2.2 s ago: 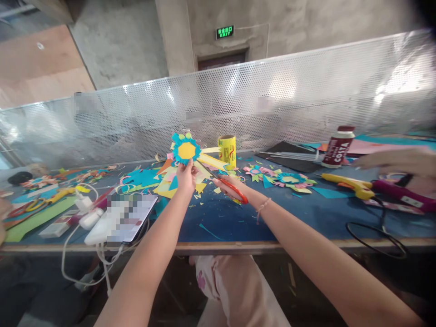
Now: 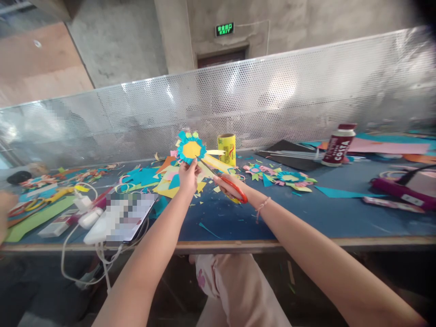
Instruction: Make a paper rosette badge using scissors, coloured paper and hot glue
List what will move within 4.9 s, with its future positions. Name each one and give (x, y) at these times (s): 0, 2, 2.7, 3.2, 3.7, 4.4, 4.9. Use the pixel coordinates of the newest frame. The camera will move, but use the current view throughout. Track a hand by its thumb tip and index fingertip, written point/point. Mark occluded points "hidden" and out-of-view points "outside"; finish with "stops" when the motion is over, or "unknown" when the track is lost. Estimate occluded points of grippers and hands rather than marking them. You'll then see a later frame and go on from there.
blue rosette with yellow centre and yellow ribbon tails: (191, 150) (192, 149) (194, 149) (194, 150) (187, 148) (203, 152) (213, 156)
left hand: (199, 158)/(194, 161) (200, 157)/(195, 161) (202, 158)/(197, 163) (203, 158)/(197, 164) (196, 156)/(191, 162) (206, 161)/(202, 166) (214, 165)/(209, 171)
right hand: (212, 177)/(221, 187) (211, 180)/(216, 175) (211, 181)/(214, 174) (212, 179)/(215, 173) (216, 185)/(220, 172) (221, 172)/(220, 176) (217, 172)/(220, 178)

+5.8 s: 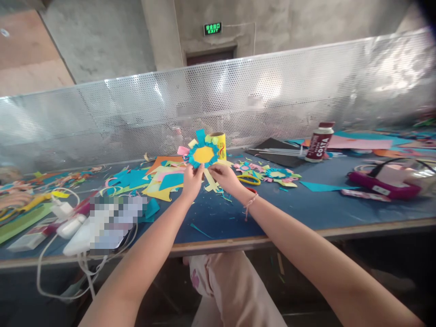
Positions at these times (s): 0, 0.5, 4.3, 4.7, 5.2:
blue rosette with yellow centre and yellow ribbon tails: (203, 155) (201, 155) (203, 188) stops
left hand: (206, 163)/(200, 169) (204, 162)/(201, 174) (181, 182)/(171, 177) (178, 182)/(169, 175) (200, 179)/(196, 176)
right hand: (208, 170)/(208, 175) (213, 173)/(211, 175) (217, 182)/(221, 174) (218, 181)/(220, 175) (227, 176)/(226, 173)

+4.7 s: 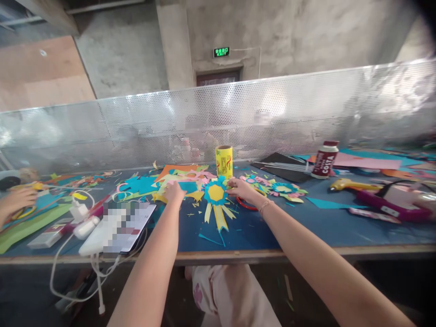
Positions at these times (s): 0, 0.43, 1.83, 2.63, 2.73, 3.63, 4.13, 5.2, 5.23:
blue rosette with pale centre and pink and green tabs: (281, 189) (281, 189) hidden (223, 182) (221, 180) (221, 180) (223, 177) stops
left hand: (186, 191)/(177, 184) (207, 189)/(203, 187) (207, 198)/(204, 187) (215, 185)/(213, 184) unknown
right hand: (224, 192)/(227, 187) (233, 188)/(233, 185) unknown

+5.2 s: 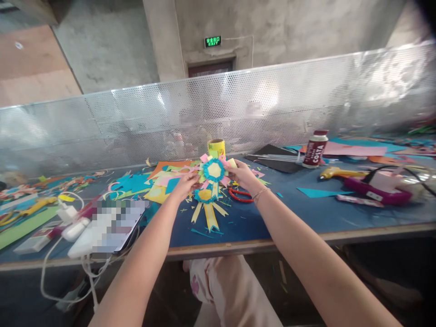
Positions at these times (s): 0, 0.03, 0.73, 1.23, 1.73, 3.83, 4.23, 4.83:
blue rosette with pale centre and pink and green tabs: (214, 170) (215, 170) (236, 167) (258, 175) stops
small rectangle of blue paper: (172, 185) (172, 185) (172, 185) (172, 185) (172, 185) hidden (177, 171) (182, 167)
left hand: (202, 176)/(200, 179) (202, 176)/(200, 179) (187, 174)/(189, 176) (200, 189)/(196, 187) (200, 189)/(198, 178) unknown
right hand: (223, 167)/(225, 163) (223, 167)/(225, 163) (245, 161)/(248, 159) (221, 186)/(218, 186) (230, 185)/(223, 182) (241, 184)/(238, 175) unknown

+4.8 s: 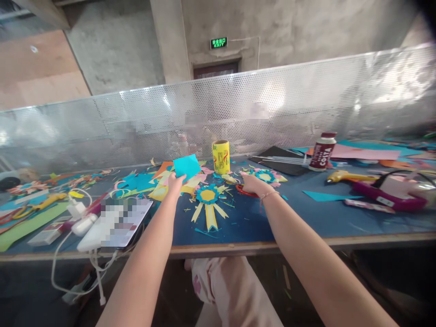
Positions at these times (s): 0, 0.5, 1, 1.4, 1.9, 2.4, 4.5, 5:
red-handled scissors: (241, 188) (230, 179) (231, 178) (228, 176) (230, 172) hidden hidden (225, 178)
small rectangle of blue paper: (187, 167) (190, 166) (198, 168) (204, 173) (210, 177) (200, 165) (204, 166) (191, 160)
left hand: (186, 175)/(183, 172) (192, 173)/(189, 169) (199, 174)/(198, 170) (202, 173)/(203, 170) (211, 179)/(209, 174) (198, 169)/(199, 168) (205, 172)/(206, 171) (198, 168)/(196, 166)
right hand: (242, 189)/(240, 181) (225, 179)/(228, 174) (222, 174)/(224, 172) (219, 174)/(222, 171) (223, 172)/(226, 165) unknown

